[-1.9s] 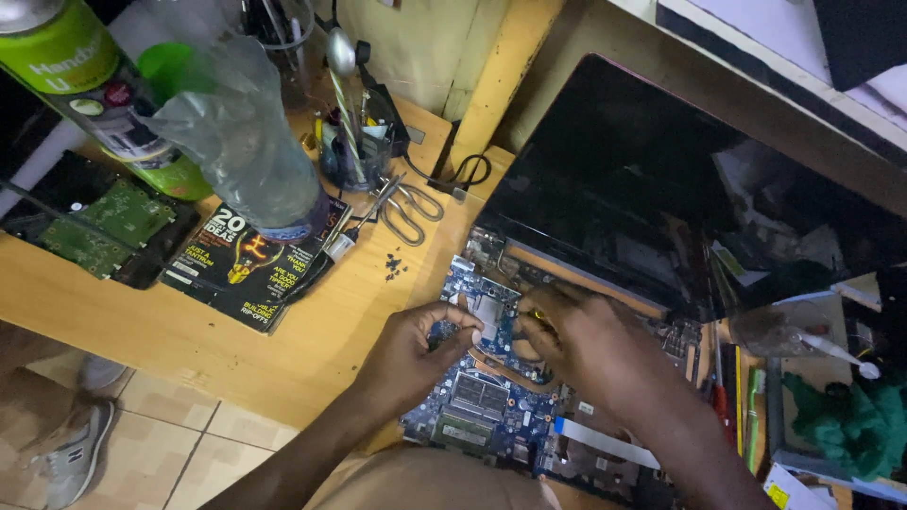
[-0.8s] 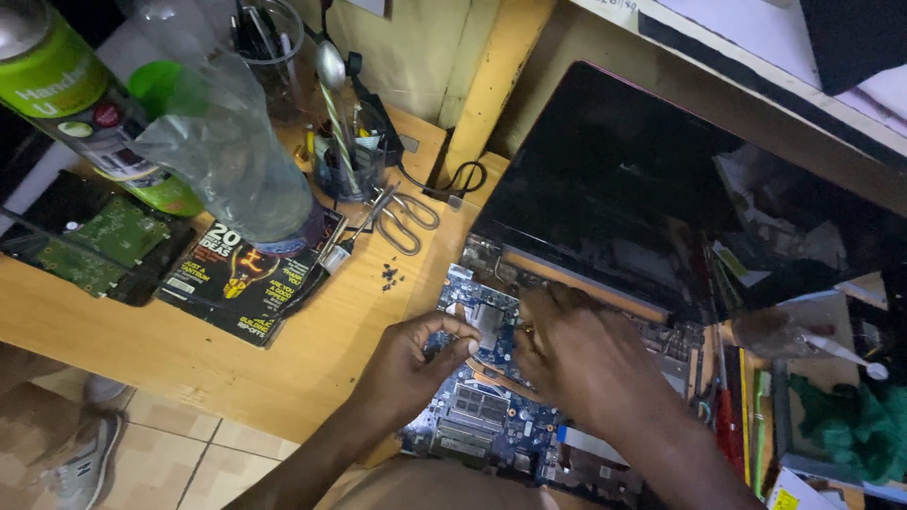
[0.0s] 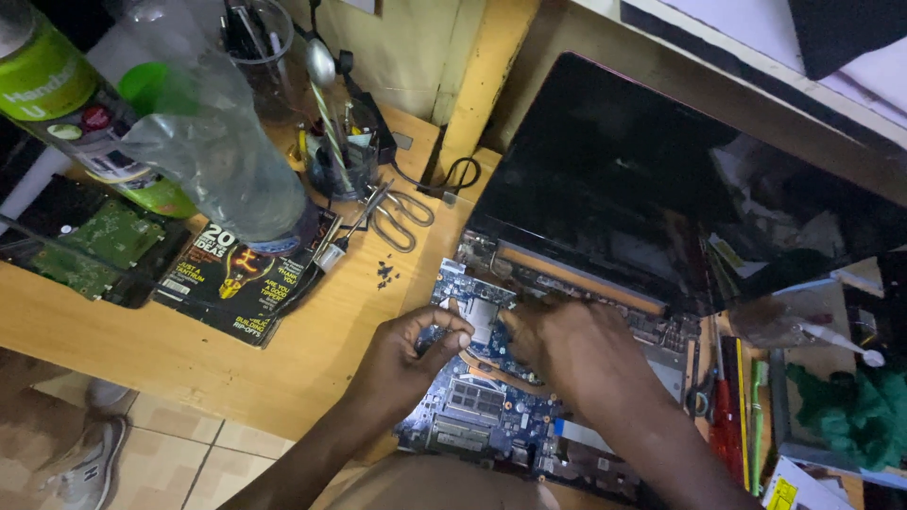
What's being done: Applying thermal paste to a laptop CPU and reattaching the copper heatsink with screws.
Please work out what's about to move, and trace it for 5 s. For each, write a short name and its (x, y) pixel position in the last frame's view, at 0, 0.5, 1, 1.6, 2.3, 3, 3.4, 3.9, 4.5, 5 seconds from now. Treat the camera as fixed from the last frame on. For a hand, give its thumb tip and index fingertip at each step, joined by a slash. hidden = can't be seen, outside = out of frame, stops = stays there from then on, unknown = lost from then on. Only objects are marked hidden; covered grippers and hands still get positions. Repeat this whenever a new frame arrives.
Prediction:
small yellow-handled screwdriver: hidden hidden (545, 317) (523, 335) (518, 343) (544, 317) (526, 304) (520, 301) (487, 295) (479, 282)
left hand: (467, 334)/(471, 333) (466, 334)/(471, 334) (465, 334)/(470, 332) (469, 340)/(469, 335) (467, 340)/(468, 337) (450, 314)/(432, 266) (449, 299)/(455, 326) (449, 300)/(453, 327) (448, 302)/(456, 321) (440, 307)/(450, 326)
right hand: (506, 326)/(522, 350) (527, 348)/(518, 313) (524, 326)/(532, 315) (503, 351)/(505, 344) (496, 355)/(499, 346) (519, 326)/(522, 312) (507, 317)/(505, 303) (501, 311)/(500, 300) (494, 310)/(492, 299) (492, 307)/(492, 290)

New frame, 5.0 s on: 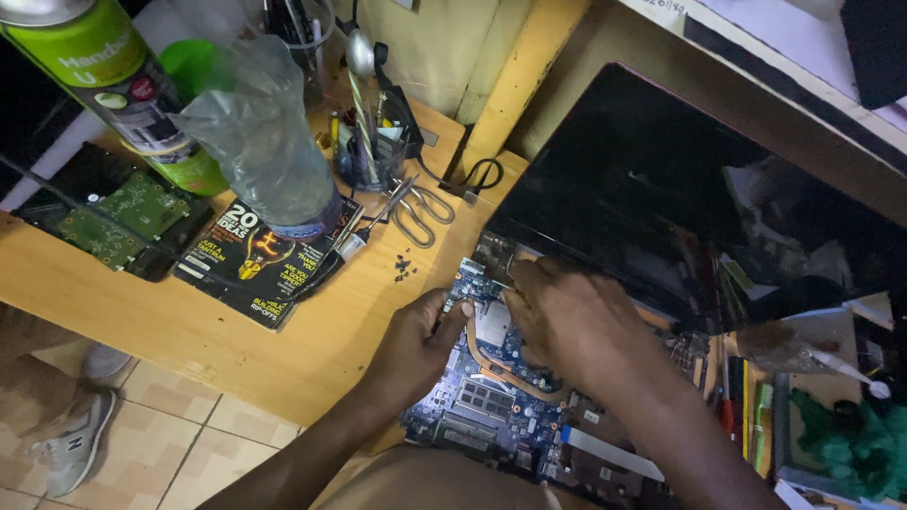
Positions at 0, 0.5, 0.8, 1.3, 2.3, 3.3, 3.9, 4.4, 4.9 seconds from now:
blue laptop motherboard with copper heatsink: (490, 374) (490, 376) (490, 377) (490, 377) (492, 373) (495, 377) (496, 379) (500, 372) (509, 373)
small yellow-handled screwdriver: (503, 285) (505, 286) (506, 287) (505, 290) (504, 287) (506, 288) (592, 344) (666, 392) (712, 472)
left hand: (464, 306)/(471, 327) (467, 307)/(474, 326) (464, 308)/(467, 331) (470, 303)/(476, 326) (467, 302)/(478, 324) (469, 303)/(480, 323) (475, 304)/(482, 324) (478, 304)/(485, 319) (489, 323)/(495, 309)
right hand: (516, 311)/(515, 294) (512, 313)/(515, 292) (522, 329)/(521, 300) (519, 313)/(516, 289) (505, 308)/(518, 302) (500, 300)/(522, 310) (507, 317)/(514, 324) (653, 383)/(642, 366) (718, 471)/(712, 469)

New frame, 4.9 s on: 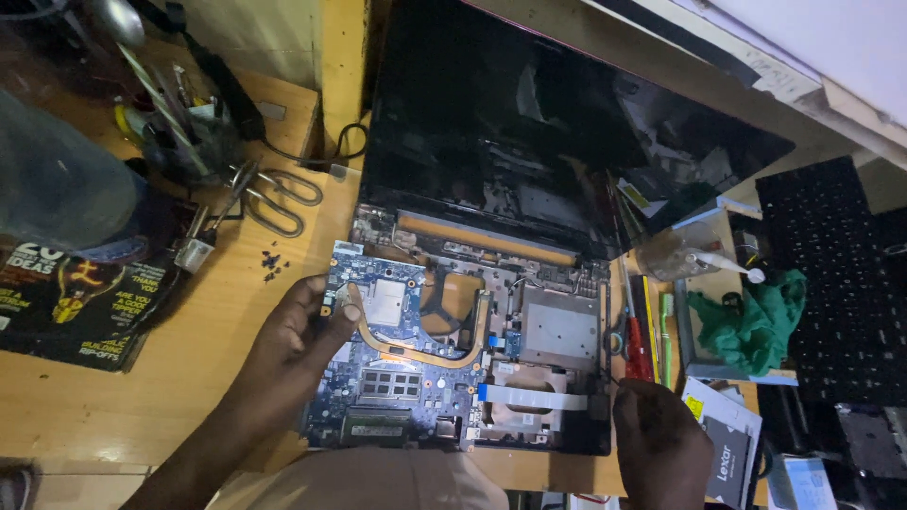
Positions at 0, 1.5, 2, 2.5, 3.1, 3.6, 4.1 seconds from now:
blue laptop motherboard with copper heatsink: (393, 353) (363, 363) (363, 363) (363, 363) (363, 363) (363, 363) (353, 362)
small yellow-handled screwdriver: (624, 392) (451, 354) (447, 359) (447, 358) (454, 340) (452, 340) (429, 312)
left hand: (356, 306)/(368, 288) (358, 352)/(362, 330) (356, 347)/(361, 337) (361, 347)/(360, 338) (362, 352)/(362, 343) (363, 351)/(363, 340) (347, 352)/(316, 251)
right hand: (627, 391)/(624, 389) (415, 347)/(403, 334) (411, 353)/(399, 340) (411, 351)/(398, 339) (419, 332)/(413, 338) (417, 333)/(411, 343) (400, 312)/(393, 326)

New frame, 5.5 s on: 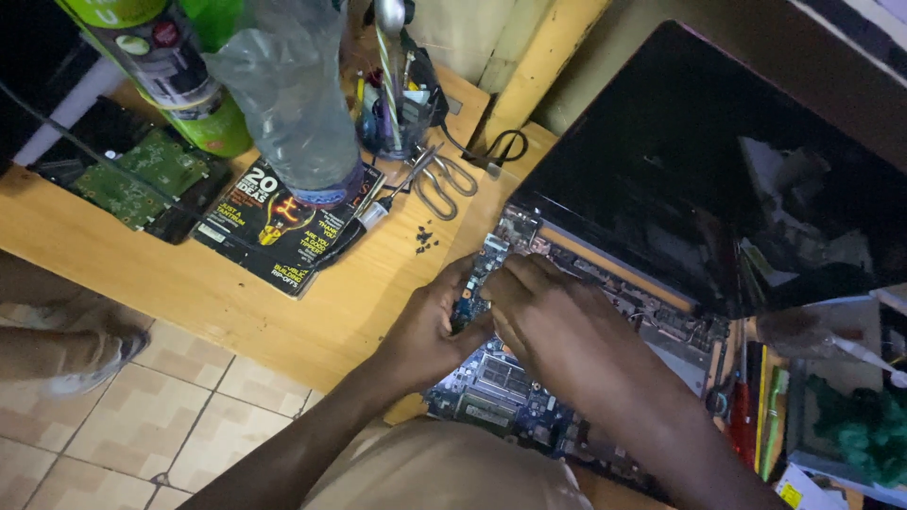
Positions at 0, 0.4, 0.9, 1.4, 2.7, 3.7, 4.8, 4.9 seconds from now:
small yellow-handled screwdriver: hidden hidden hidden hidden hidden hidden (677, 393) (710, 415)
left hand: (503, 318)/(498, 256) (481, 298)/(502, 251) (481, 303)/(495, 249) (480, 297)/(500, 255) (480, 303)/(493, 258) (484, 300)/(499, 261) (490, 295)/(498, 261) (499, 301)/(500, 259)
right hand: (504, 318)/(501, 304) (494, 311)/(509, 305) (513, 324)/(503, 319) (509, 323)/(510, 312) (525, 324)/(508, 319) (529, 332)/(496, 315) (665, 379)/(653, 357) (711, 420)/(706, 407)

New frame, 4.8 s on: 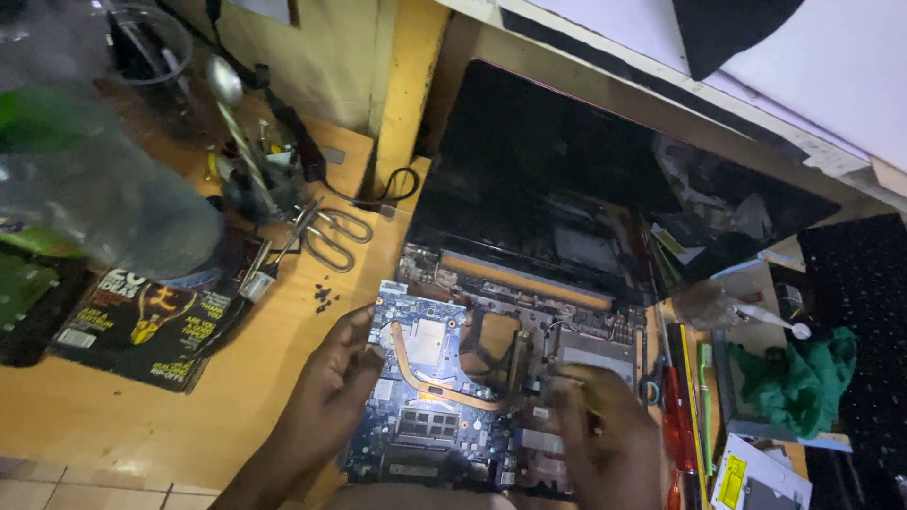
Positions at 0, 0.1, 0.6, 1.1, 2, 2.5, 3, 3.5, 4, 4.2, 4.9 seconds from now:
blue laptop motherboard with copper heatsink: (428, 391) (427, 392) (431, 383) (447, 381) (453, 390) stops
small yellow-handled screwdriver: (584, 402) (630, 412) (652, 436) (648, 436) (600, 446) (530, 425) (524, 429) (524, 425) (526, 416) (522, 417) (539, 390)
left hand: (383, 345)/(392, 305) (394, 349)/(394, 303) (415, 339)/(394, 297) (430, 346)/(414, 309) (449, 387)/(453, 369) (448, 399)/(459, 375) (448, 397)/(452, 390) (449, 395)/(453, 388) (445, 390)/(452, 388) (446, 396)/(450, 387) (443, 398)/(447, 354)
right hand: (570, 391)/(559, 369) (630, 417)/(626, 405) (658, 440)/(654, 431) (655, 441)/(652, 431) (580, 420)/(569, 415) (495, 404)/(486, 401) (494, 408)/(480, 405) (491, 406)/(477, 401) (493, 407)/(484, 400) (491, 406)/(476, 400) (509, 378)/(506, 382)

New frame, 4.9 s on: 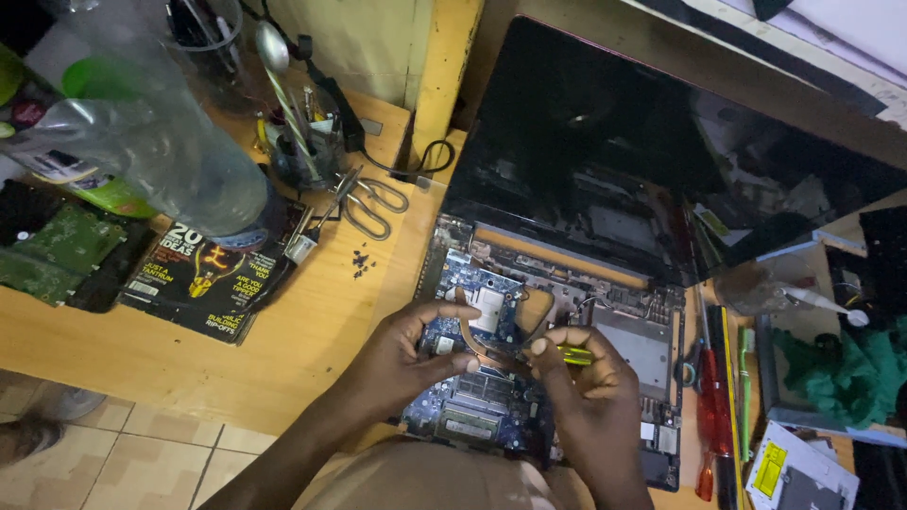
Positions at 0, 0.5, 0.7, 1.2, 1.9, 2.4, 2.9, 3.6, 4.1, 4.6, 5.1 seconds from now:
small yellow-handled screwdriver: (571, 354) (547, 347) (546, 346) (542, 343) (512, 341) hidden hidden hidden hidden hidden hidden
left hand: (475, 356)/(481, 316) (466, 348)/(469, 301) stops
right hand: (542, 340)/(538, 345) (515, 342)/(512, 337) (516, 339)/(513, 331) (511, 338)/(508, 335) (494, 342)/(503, 336) (489, 339)/(509, 315) (484, 337)/(505, 330) (481, 329)/(494, 345) (486, 346)/(496, 330) (475, 327)/(494, 340) (483, 338)/(497, 349)

